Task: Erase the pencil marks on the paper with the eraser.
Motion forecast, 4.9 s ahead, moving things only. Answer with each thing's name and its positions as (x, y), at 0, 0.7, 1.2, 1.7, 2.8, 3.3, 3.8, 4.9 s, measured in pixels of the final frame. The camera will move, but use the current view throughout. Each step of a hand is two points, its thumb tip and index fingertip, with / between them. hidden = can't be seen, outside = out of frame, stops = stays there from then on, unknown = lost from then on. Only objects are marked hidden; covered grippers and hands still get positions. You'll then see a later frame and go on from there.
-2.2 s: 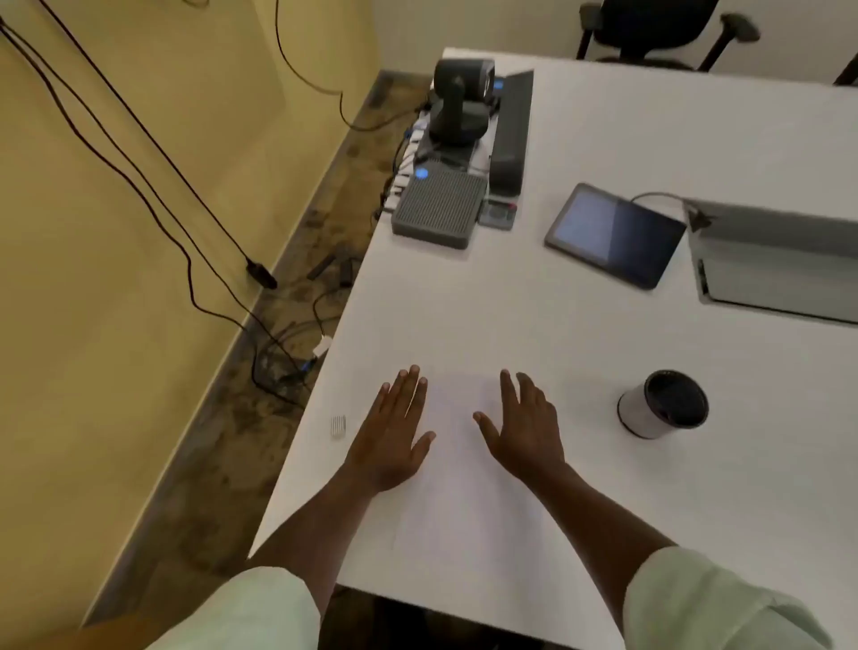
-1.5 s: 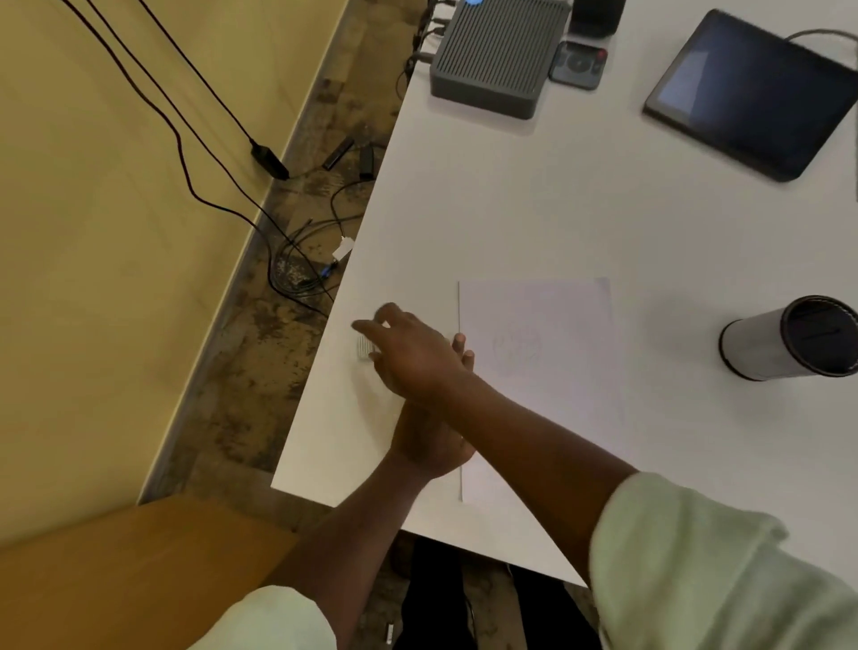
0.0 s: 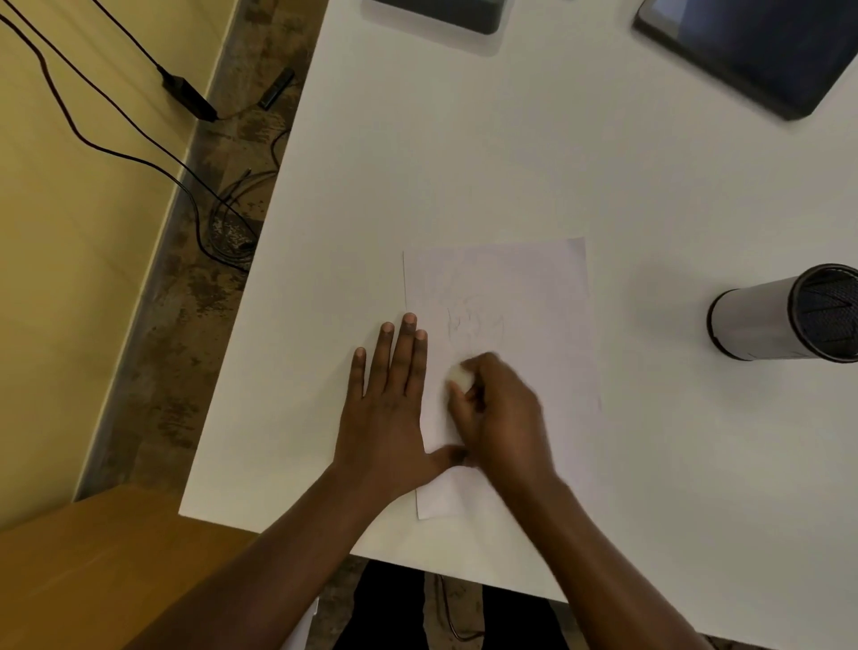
small white eraser: (461, 378) (486, 325) (466, 372) (484, 380) (511, 337) (483, 348) (471, 352) (473, 353)
right hand: (458, 382)/(465, 381) (474, 337)/(485, 335) (461, 375)/(468, 370) (485, 374)/(499, 367) (498, 347)/(509, 329) (471, 361)/(476, 346) (468, 352)/(463, 336) (470, 342)/(476, 333)

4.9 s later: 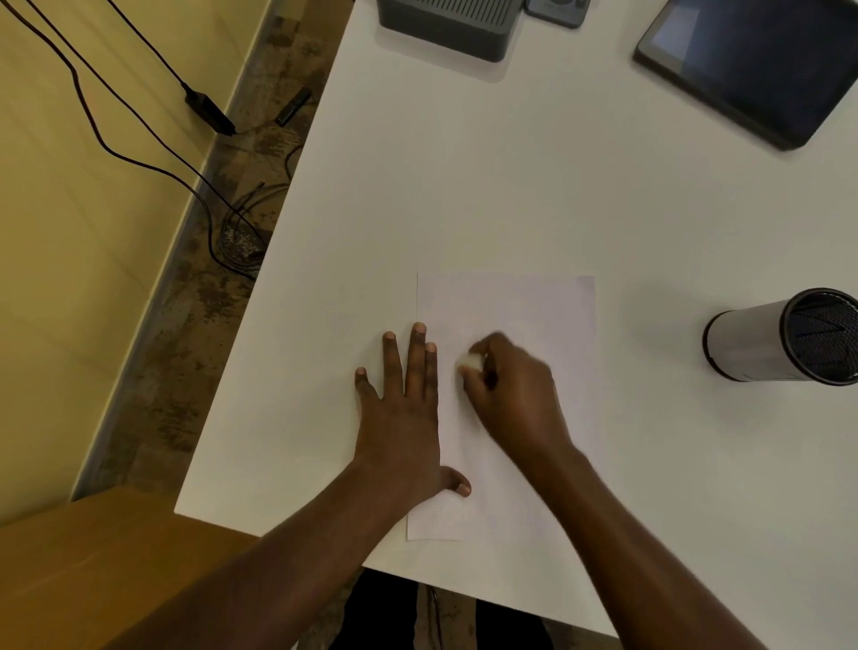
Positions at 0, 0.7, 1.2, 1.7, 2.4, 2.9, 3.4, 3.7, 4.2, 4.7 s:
small white eraser: (471, 363) (502, 322) (476, 353) (474, 395) (518, 317) (511, 334) (508, 362) (535, 324) (527, 342) (482, 343)
right hand: (468, 353)/(474, 344) (498, 326)/(503, 317) (473, 352)/(477, 344) (470, 393)/(475, 385) (513, 320)/(518, 313) (504, 337)/(512, 329) (498, 373)/(507, 366) (535, 321)/(547, 317) (519, 345)/(531, 341) (476, 342)/(480, 336)

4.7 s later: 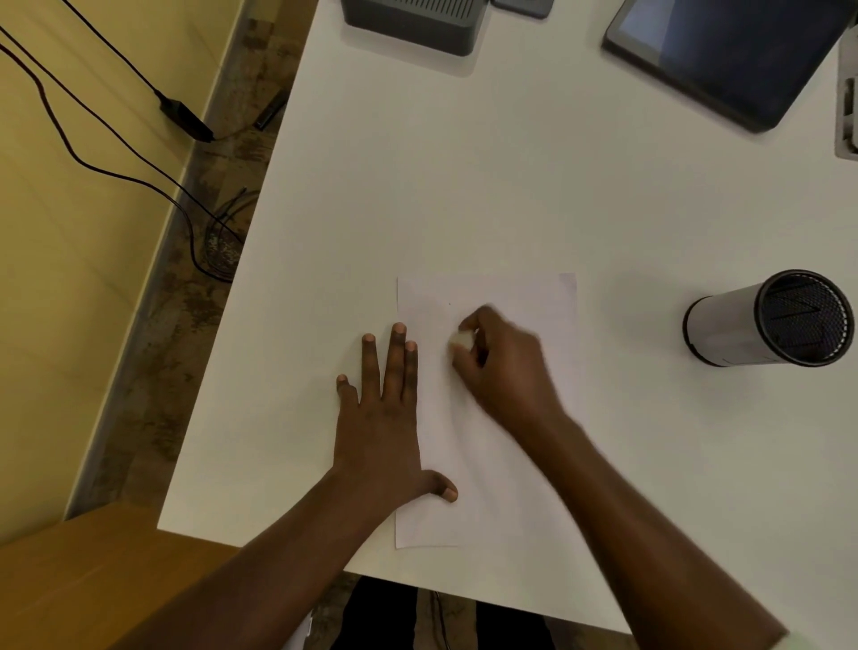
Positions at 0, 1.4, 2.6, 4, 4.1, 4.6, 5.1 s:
small white eraser: (461, 340) (465, 387) (465, 394) (481, 312) (477, 333) (511, 350) hidden
right hand: (455, 340)/(459, 333) (456, 386)/(472, 378) (453, 390)/(472, 384) (474, 315)/(481, 308) (471, 344)/(478, 334) (512, 352)/(501, 342) (516, 346)/(537, 379)

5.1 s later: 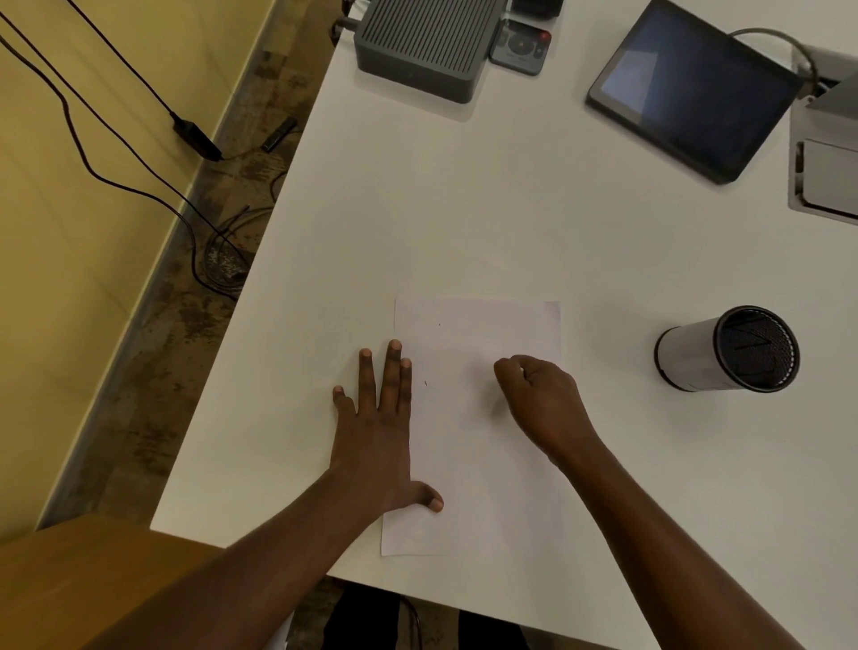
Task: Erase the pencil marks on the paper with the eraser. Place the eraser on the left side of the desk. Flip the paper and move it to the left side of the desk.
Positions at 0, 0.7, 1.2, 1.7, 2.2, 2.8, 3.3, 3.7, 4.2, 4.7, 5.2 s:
small white eraser: hidden hidden (474, 384) (469, 396) (431, 392) (264, 358) stops
white sheet of paper: (475, 423) (475, 423) (475, 423) (475, 423) (475, 423) (475, 423) (477, 479) (501, 521) (469, 564) (469, 553) (491, 556)
left hand: (444, 499)/(399, 359) (444, 497)/(399, 359) (447, 494)/(401, 358) (453, 494)/(405, 353) (415, 398)/(415, 376) (301, 364)/(257, 354) (427, 451)/(392, 442) (454, 486)/(453, 502) (481, 503)/(483, 530) (496, 480)/(494, 498) (515, 483)/(505, 506)
right hand: (502, 364)/(521, 395) (485, 354)/(505, 393) (472, 394)/(468, 381) (483, 395)/(483, 388) (474, 402)/(480, 388) (478, 471)/(521, 407) (482, 528)/(537, 461) (494, 565)/(546, 506) (520, 558)/(561, 511) (545, 547)/(590, 504) (536, 556)/(583, 502)

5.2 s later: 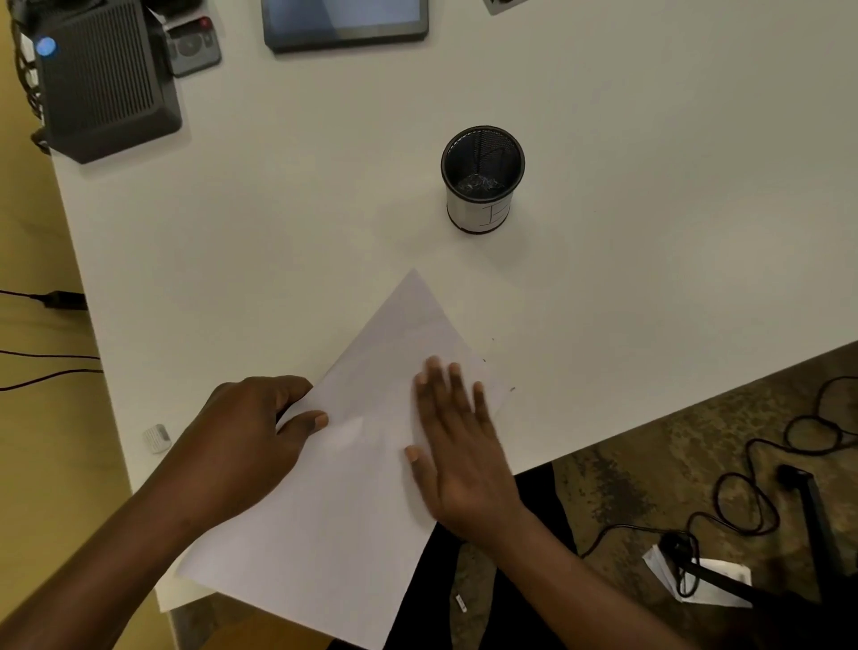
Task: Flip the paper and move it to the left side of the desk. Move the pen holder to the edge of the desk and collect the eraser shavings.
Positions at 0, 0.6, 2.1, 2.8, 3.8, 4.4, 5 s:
white sheet of paper: (355, 465) (338, 455) (294, 392) stops
cylindrical pen holder with black rim: (481, 180) (481, 180) (484, 178) (470, 399) (519, 493) (502, 511) (498, 502)
left hand: (316, 405)/(319, 426) (299, 400)/(309, 416) (536, 226)/(449, 188) (524, 437)/(449, 390) (554, 501)/(493, 481) (540, 501)/(481, 482) (532, 501)/(474, 483)
right hand: (414, 440)/(431, 376) (442, 415)/(459, 356) (529, 337)/(514, 289) (527, 353)/(510, 294) (549, 505)/(514, 438) (530, 547)/(484, 477) (499, 515)/(466, 442)

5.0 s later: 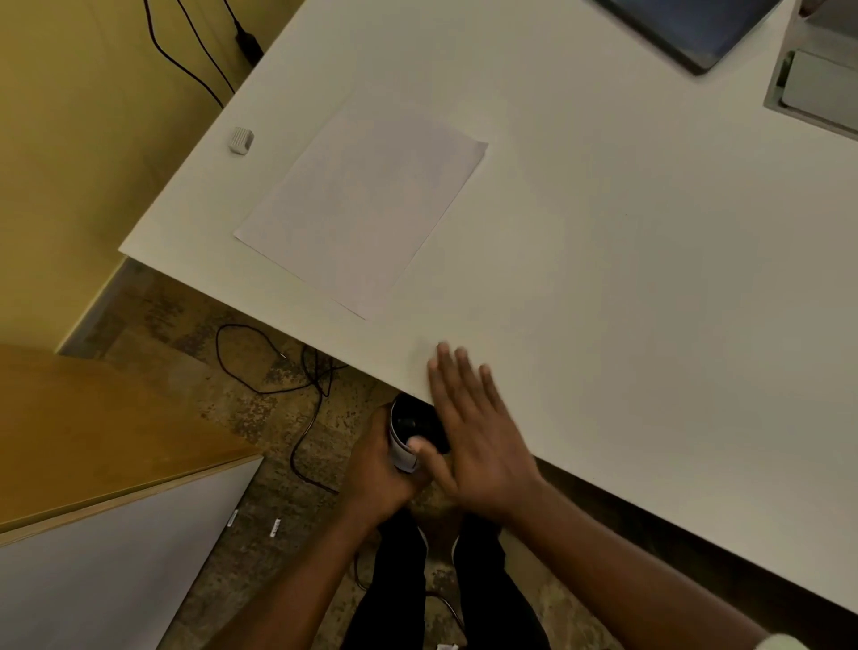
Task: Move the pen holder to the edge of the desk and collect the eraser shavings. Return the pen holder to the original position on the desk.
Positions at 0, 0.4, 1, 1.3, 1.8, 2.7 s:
cylindrical pen holder with black rim: (414, 432) (410, 432) (395, 445) (384, 449) (478, 273) (644, 174)
left hand: (440, 457)/(410, 404) (439, 452)/(410, 404) (427, 478)/(404, 421) (410, 495)/(378, 407) (456, 311)/(444, 237) (439, 234)/(427, 199)
right hand: (417, 423)/(446, 352) (407, 447)/(438, 373) (393, 454)/(404, 440) (382, 489)/(406, 424) (475, 304)/(500, 289) (616, 221)/(677, 188)

